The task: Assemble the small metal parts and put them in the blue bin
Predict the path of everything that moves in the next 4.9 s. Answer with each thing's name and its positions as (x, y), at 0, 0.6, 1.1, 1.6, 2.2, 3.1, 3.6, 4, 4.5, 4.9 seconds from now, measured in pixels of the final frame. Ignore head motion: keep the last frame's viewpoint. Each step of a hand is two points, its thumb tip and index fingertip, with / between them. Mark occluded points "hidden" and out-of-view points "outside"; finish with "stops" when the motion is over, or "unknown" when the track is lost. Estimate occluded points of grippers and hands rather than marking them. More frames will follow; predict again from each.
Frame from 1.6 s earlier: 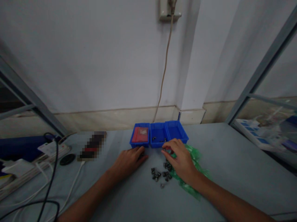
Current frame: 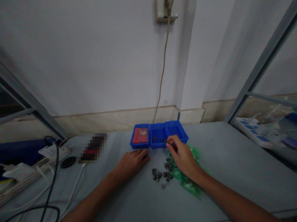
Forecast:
small metal part: hidden hidden (149, 155) (153, 157) (153, 155) (155, 158) (159, 154) (163, 147) (166, 141) (167, 141)
left hand: (148, 158)/(146, 157) (147, 158)/(143, 156) (147, 158)/(149, 155) (148, 160)/(152, 158) (147, 159)/(148, 159) (149, 159)/(148, 158) stops
right hand: (167, 145)/(165, 141) (168, 146)/(163, 137) (159, 158)/(157, 160) (157, 163)/(154, 164) (157, 169)/(151, 160) (159, 162)/(156, 162) (160, 153)/(162, 157) (162, 146)/(170, 155) (166, 141)/(171, 149) (167, 141)/(168, 146)

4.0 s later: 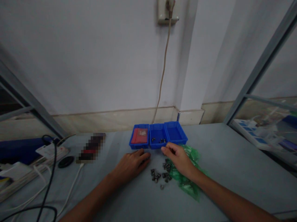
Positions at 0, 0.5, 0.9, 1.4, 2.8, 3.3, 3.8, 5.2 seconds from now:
small metal part: (162, 147) (165, 142) (167, 142) (164, 144) (168, 142) stops
left hand: (148, 160)/(149, 159) (148, 159)/(149, 156) (148, 159)/(148, 157) (148, 159)/(149, 158) (149, 160)/(148, 159) (149, 160)/(148, 159) (147, 159)/(145, 157) (146, 158)/(144, 156)
right hand: (162, 147)/(169, 156) (166, 142)/(170, 150) (166, 142)/(168, 147) (164, 145)/(166, 142) (167, 141)/(171, 143) (167, 142)/(171, 143) (168, 140)/(169, 148) (167, 140)/(169, 149)

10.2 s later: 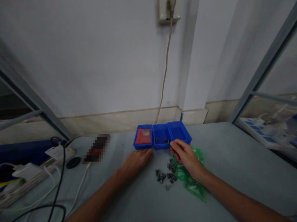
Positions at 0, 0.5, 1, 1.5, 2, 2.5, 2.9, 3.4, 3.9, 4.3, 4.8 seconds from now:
small metal part: (171, 143) (172, 142) (172, 141) (173, 141) (173, 140) (169, 146) (168, 149) (171, 142) (172, 141) (167, 146) (168, 149)
left hand: (151, 156)/(150, 157) (153, 151)/(149, 156) (150, 147)/(146, 154) (152, 150)/(146, 156) (149, 153)/(147, 156) (148, 155)/(145, 157) stops
right hand: (170, 141)/(172, 150) (171, 140)/(173, 149) (172, 140)/(174, 149) (172, 140)/(174, 148) (173, 139)/(173, 146) (168, 146)/(171, 146) (166, 150)/(170, 149) (173, 140)/(171, 146) (173, 140)/(172, 145) (167, 148)/(169, 145) (168, 149)/(166, 148)

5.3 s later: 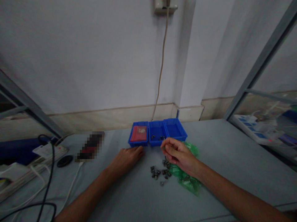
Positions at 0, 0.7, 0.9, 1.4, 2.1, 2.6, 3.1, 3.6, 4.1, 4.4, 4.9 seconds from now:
small metal part: (164, 146) (164, 146) (165, 145) (165, 143) (161, 144) (160, 146) (165, 143) (168, 142) (163, 144) (159, 148) (155, 155)
right hand: (164, 145)/(162, 147) (164, 145)/(162, 150) (165, 144)/(163, 150) (165, 141)/(164, 149) (164, 146)/(162, 143) (163, 148)/(161, 146) (165, 139)/(165, 147) (167, 138)/(168, 145) (164, 145)/(164, 141) (163, 148)/(162, 151) (159, 158)/(152, 155)

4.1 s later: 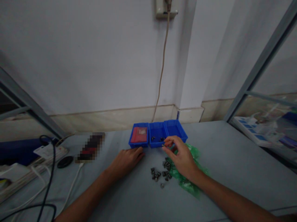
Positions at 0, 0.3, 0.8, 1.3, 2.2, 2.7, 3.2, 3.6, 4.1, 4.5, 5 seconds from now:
small metal part: (163, 146) (159, 149) (155, 157) (158, 158) (164, 144) (168, 140) (163, 147) (160, 149) (165, 143) (167, 140) (160, 151)
right hand: (164, 147)/(164, 143) (163, 150)/(162, 152) (159, 159)/(152, 157) (159, 158)/(157, 160) (164, 144)/(165, 146) (167, 139)/(172, 147) (162, 148)/(164, 145) (162, 152)/(162, 149) (166, 142)/(164, 144) (167, 141)/(165, 141) (162, 153)/(159, 151)

